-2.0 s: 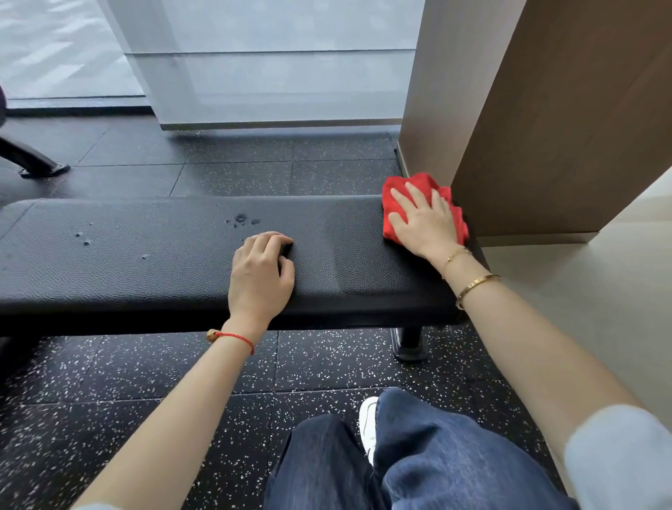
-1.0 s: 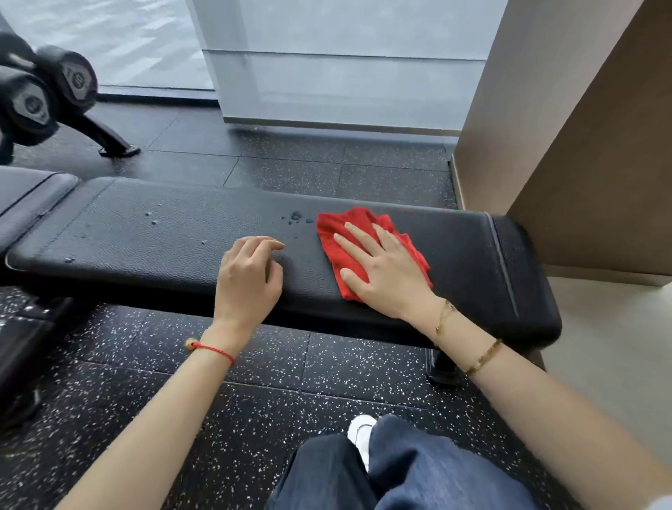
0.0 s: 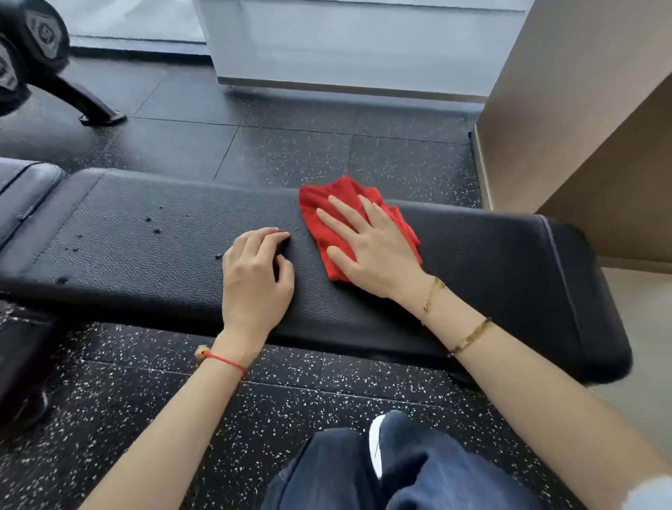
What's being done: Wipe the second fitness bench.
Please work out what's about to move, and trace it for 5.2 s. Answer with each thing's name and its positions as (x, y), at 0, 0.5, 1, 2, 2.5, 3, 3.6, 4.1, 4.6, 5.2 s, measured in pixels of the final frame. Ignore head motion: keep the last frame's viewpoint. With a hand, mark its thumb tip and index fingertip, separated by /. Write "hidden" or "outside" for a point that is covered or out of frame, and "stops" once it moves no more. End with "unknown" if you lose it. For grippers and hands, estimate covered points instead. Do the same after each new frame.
red cleaning cloth: (356, 228) (374, 223) (436, 244) (372, 266) (324, 269) (310, 259) (341, 266) (441, 266) (533, 280) (574, 289)
left hand: (278, 258)/(283, 236) (280, 260)/(282, 237) (280, 260)/(282, 238) (214, 264)/(222, 246) (204, 267)/(214, 251) (205, 270)/(215, 253) (210, 266)/(213, 251) (290, 271)/(295, 258) (289, 278)/(296, 260) (289, 277)/(295, 260)
right hand: (331, 248)/(323, 210) (339, 232)/(340, 198) (400, 248)/(406, 213) (351, 287)/(339, 249) (302, 296)/(289, 255) (282, 281)/(274, 242) (310, 287)/(303, 245) (400, 273)/(405, 235) (492, 279)/(506, 245) (535, 279)/(559, 252)

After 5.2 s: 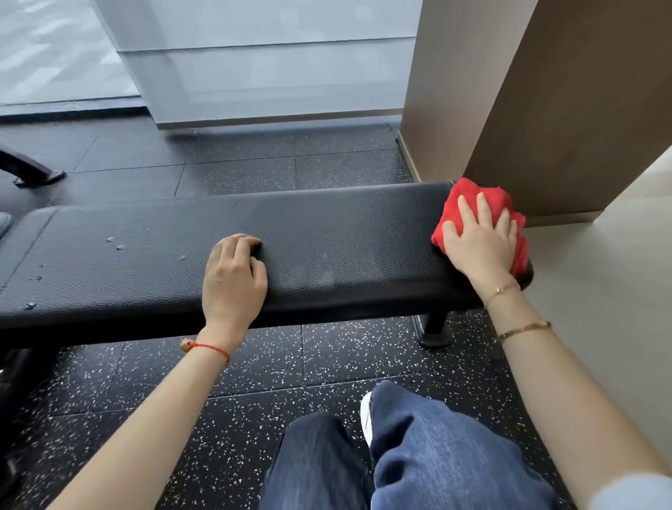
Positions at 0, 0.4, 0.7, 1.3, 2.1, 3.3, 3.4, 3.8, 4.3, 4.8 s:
red cleaning cloth: (480, 225) (391, 218) (418, 211) (368, 234) (271, 212) (245, 221) (227, 226) (262, 227) (250, 238) (242, 254)
left hand: (250, 261)/(253, 247) (250, 261)/(253, 246) (250, 261)/(254, 245) (249, 262)/(253, 247) (142, 278)/(148, 263) (117, 278)/(127, 267) stops
right hand: (450, 224)/(464, 201) (364, 233)/(359, 203) (393, 220)/(392, 194) (349, 250)/(340, 220) (241, 222)/(236, 197) (216, 231)/(216, 201) (196, 240)/(196, 209) (235, 238)/(237, 208) (228, 251)/(227, 219) (219, 276)/(216, 241)

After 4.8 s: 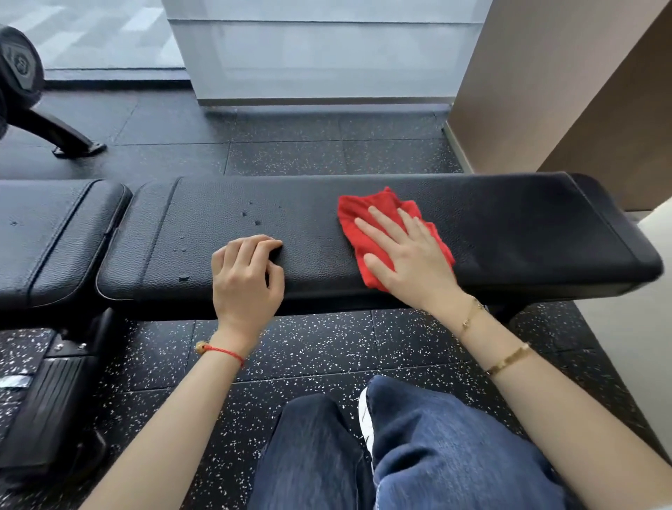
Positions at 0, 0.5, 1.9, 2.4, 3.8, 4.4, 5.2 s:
red cleaning cloth: (392, 237) (406, 237) (329, 234) (282, 221) (335, 214) (340, 219) (404, 231)
left hand: (266, 259)/(273, 244) (267, 260)/(273, 245) (269, 260)/(275, 246) (143, 250)/(153, 239) (150, 256)/(155, 242) (189, 263)/(190, 240) (262, 255)/(264, 242)
right hand: (369, 258)/(361, 223) (375, 256)/(371, 220) (306, 258)/(290, 222) (257, 240)/(242, 208) (307, 226)/(301, 195) (309, 230)/(306, 197) (369, 241)/(369, 208)

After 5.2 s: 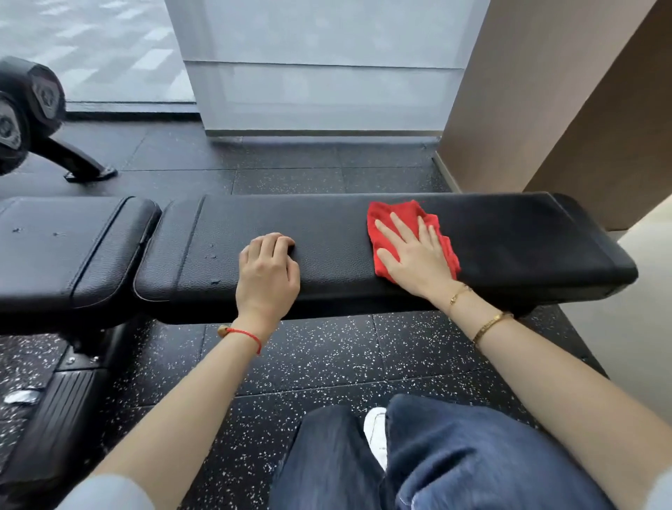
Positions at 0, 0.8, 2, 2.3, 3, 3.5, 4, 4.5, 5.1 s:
red cleaning cloth: (411, 240) (360, 228) (247, 242) (228, 226) (225, 246) (230, 231) (295, 209) (366, 212) (383, 207)
left hand: (285, 261)/(286, 250) (285, 257)/(285, 245) (161, 270)/(164, 254) (162, 279)/(161, 260) (167, 277)/(159, 265) (171, 266)/(165, 250) (214, 246)/(215, 236) (266, 234)/(269, 223) (277, 238)/(281, 226)
right hand: (380, 249)/(378, 220) (335, 243)/(328, 213) (230, 264)/(210, 237) (202, 246)/(189, 217) (200, 273)/(184, 240) (204, 253)/(189, 224) (265, 224)/(261, 197) (340, 222)/(337, 196) (356, 212)/(357, 187)

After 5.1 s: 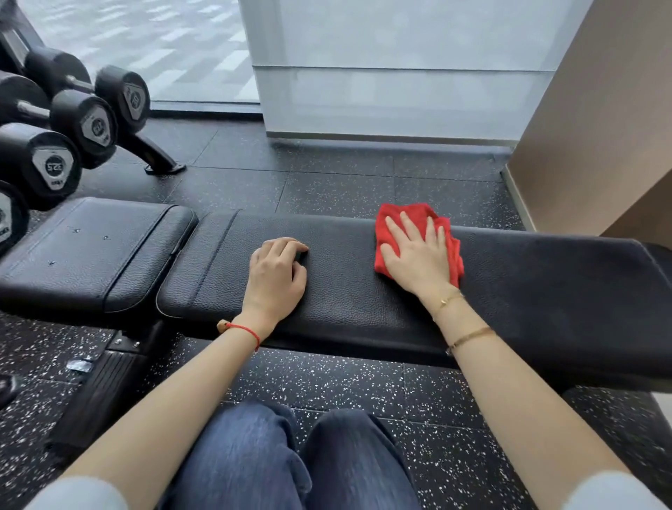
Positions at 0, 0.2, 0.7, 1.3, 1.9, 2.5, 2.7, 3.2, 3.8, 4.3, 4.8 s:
red cleaning cloth: (417, 243) (383, 256) (456, 255) (525, 269) (536, 267) (562, 278) (490, 270) (553, 271) (460, 278) (277, 274) (218, 255)
left hand: (296, 266)/(302, 253) (296, 267)/(303, 254) (342, 262)/(350, 248) (397, 284)/(403, 271) (393, 287)/(402, 274) (394, 288)/(401, 273) (395, 288)/(401, 273) (392, 289)/(402, 274) (380, 287)/(386, 273) (193, 272)/(204, 253) (64, 291)/(79, 273)
right hand: (385, 245)/(391, 217) (352, 270)/(350, 236) (421, 258)/(426, 228) (489, 268)/(495, 239) (499, 266)/(505, 237) (526, 276)/(536, 248) (454, 277)/(458, 244) (516, 269)/(524, 240) (429, 286)/(426, 251) (240, 300)/(241, 259) (195, 265)/(191, 242)

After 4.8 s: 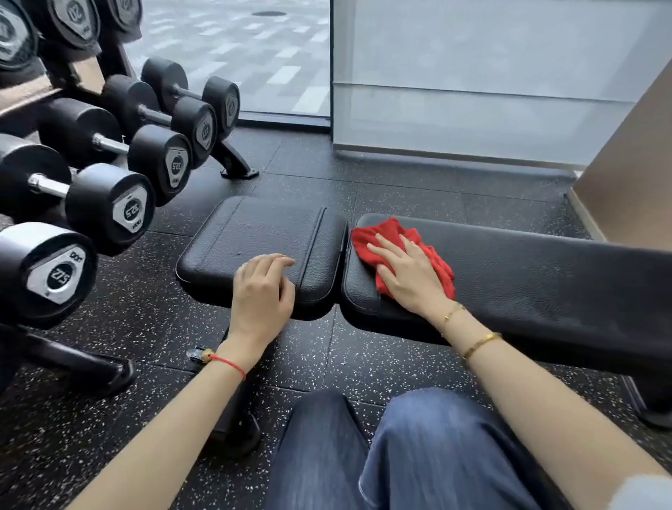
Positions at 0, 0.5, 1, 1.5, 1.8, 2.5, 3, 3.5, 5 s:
red cleaning cloth: (400, 258) (302, 229) (274, 214) (278, 216) (292, 246) (321, 224) (315, 225) (289, 228) (315, 223)
left hand: (282, 281)/(288, 266) (204, 267)/(205, 248) (207, 252)/(209, 236) (208, 253)/(210, 236) (208, 253)/(210, 236) (212, 249)/(218, 239) (220, 249)/(224, 237) (216, 252)/(217, 238) (247, 249)/(250, 237)
right hand: (379, 265)/(370, 244) (281, 235)/(271, 220) (250, 223)/(240, 208) (252, 227)/(246, 207) (275, 263)/(262, 241) (297, 230)/(292, 209) (297, 237)/(288, 214) (275, 246)/(258, 222) (293, 236)/(284, 213)

